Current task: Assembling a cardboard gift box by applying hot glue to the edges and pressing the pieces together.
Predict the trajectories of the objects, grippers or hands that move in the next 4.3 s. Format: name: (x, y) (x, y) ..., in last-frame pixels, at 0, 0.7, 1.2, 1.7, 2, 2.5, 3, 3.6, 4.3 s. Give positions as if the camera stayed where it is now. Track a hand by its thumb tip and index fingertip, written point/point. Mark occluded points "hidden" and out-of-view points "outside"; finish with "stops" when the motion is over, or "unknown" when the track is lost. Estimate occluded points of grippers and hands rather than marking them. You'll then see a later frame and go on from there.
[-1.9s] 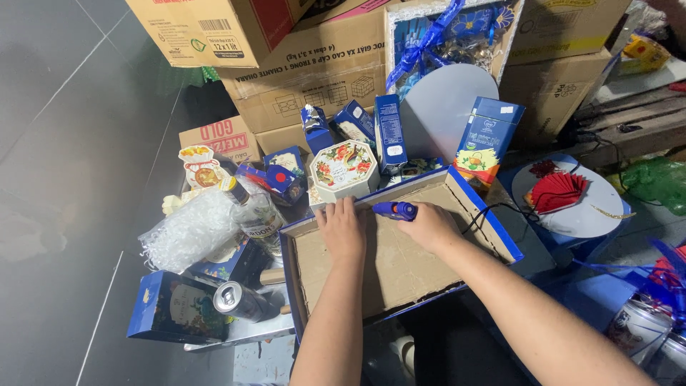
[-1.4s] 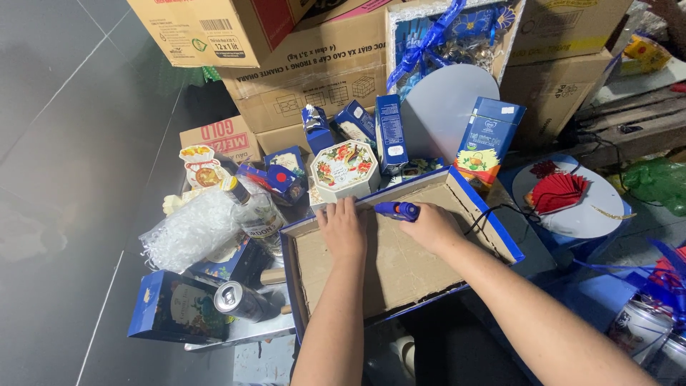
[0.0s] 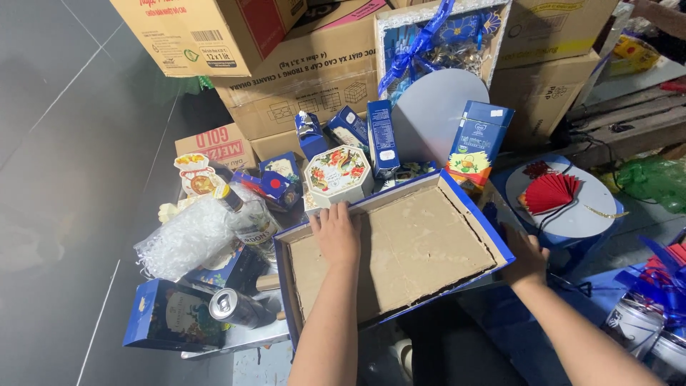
right hand: (498, 246)/(505, 221) (480, 244)/(500, 222) stops

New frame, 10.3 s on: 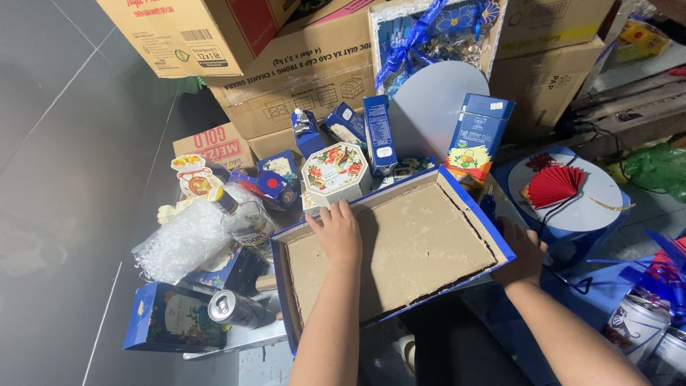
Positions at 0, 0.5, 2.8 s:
left hand: (345, 214)/(343, 210) (343, 213)/(343, 211) (384, 362)/(379, 365)
right hand: (484, 244)/(503, 218) (482, 243)/(503, 218) (481, 242)/(487, 219)

